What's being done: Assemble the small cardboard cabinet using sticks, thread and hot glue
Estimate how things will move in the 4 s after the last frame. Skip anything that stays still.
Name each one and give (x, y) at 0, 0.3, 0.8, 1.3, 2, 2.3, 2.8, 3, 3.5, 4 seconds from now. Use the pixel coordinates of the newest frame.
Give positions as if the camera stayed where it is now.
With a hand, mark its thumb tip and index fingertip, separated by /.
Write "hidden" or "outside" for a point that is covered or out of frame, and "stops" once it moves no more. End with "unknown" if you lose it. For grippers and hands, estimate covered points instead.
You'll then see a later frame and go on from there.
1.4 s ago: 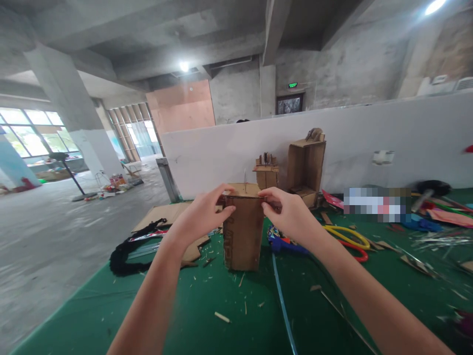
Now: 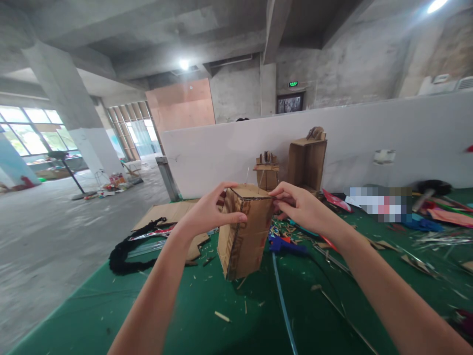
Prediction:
right hand: (274, 203)/(270, 200) (273, 202)/(269, 200) (274, 202)/(268, 200) (262, 205)/(255, 196) (262, 206)/(250, 197) (262, 205)/(248, 196) (262, 206)/(244, 198) (261, 206)/(243, 196) (264, 207)/(244, 196) (266, 208)/(244, 195)

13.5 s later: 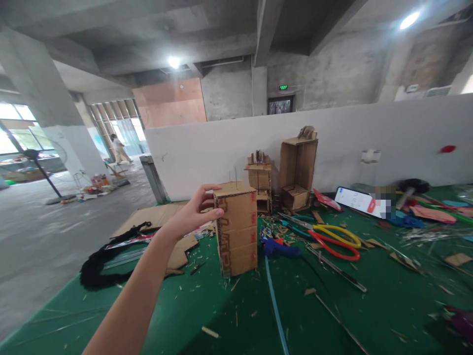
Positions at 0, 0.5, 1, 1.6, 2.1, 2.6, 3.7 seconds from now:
blue hot glue gun: (273, 248) (273, 248) (273, 248) (285, 237) (267, 244) (246, 231) (250, 231)

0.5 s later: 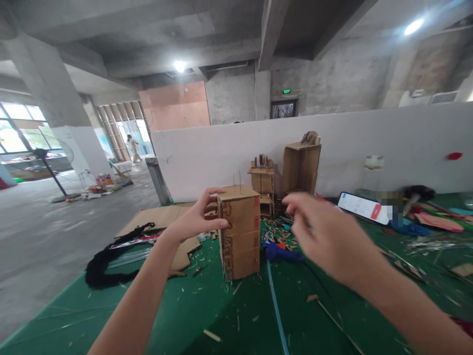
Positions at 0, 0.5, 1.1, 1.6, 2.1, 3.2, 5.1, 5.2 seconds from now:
small cardboard cabinet with sticks: (239, 233) (239, 233) (239, 233) (238, 232) (238, 232) (238, 233) hidden (228, 225)
blue hot glue gun: (275, 252) (275, 252) (288, 242) (271, 249) (250, 236) (254, 236) (287, 213) (286, 214)

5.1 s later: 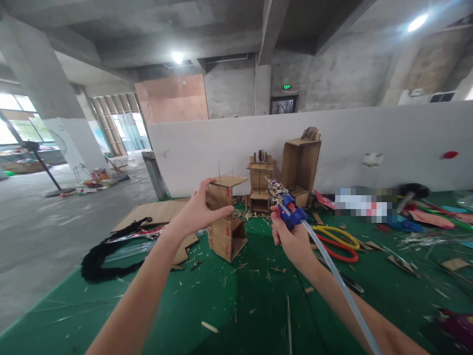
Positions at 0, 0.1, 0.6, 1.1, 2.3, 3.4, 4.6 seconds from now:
small cardboard cabinet with sticks: hidden (227, 219) (229, 234) (235, 248) (239, 267) (241, 267) (237, 264)
blue hot glue gun: (287, 207) (286, 209) (293, 203) (268, 209) (260, 217) (261, 217) (265, 216)
right hand: (272, 212)/(271, 211) (272, 213)/(270, 212) (279, 211)/(275, 214) (257, 220)/(263, 231) (251, 226)/(250, 228) (250, 227)/(252, 230) (253, 225)/(255, 229)

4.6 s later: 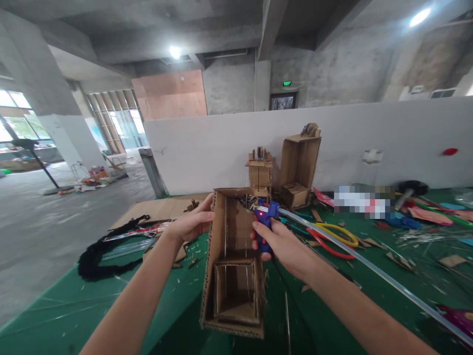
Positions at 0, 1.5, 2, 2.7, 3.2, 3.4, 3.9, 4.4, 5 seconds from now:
small cardboard cabinet with sticks: (234, 262) (230, 255) (230, 252) (231, 254) (233, 249) (233, 248) (233, 247) (234, 260) (235, 271)
blue hot glue gun: (264, 213) (268, 208) (272, 206) (271, 208) (275, 207) (281, 205) (280, 211) (261, 214) (246, 227)
right hand: (251, 223)/(253, 227) (256, 217)/(259, 224) (261, 215)/(263, 225) (261, 217)/(262, 232) (265, 213)/(262, 224) (268, 212)/(264, 220) (267, 217)/(261, 220) (254, 225)/(256, 235) (252, 235)/(255, 232)

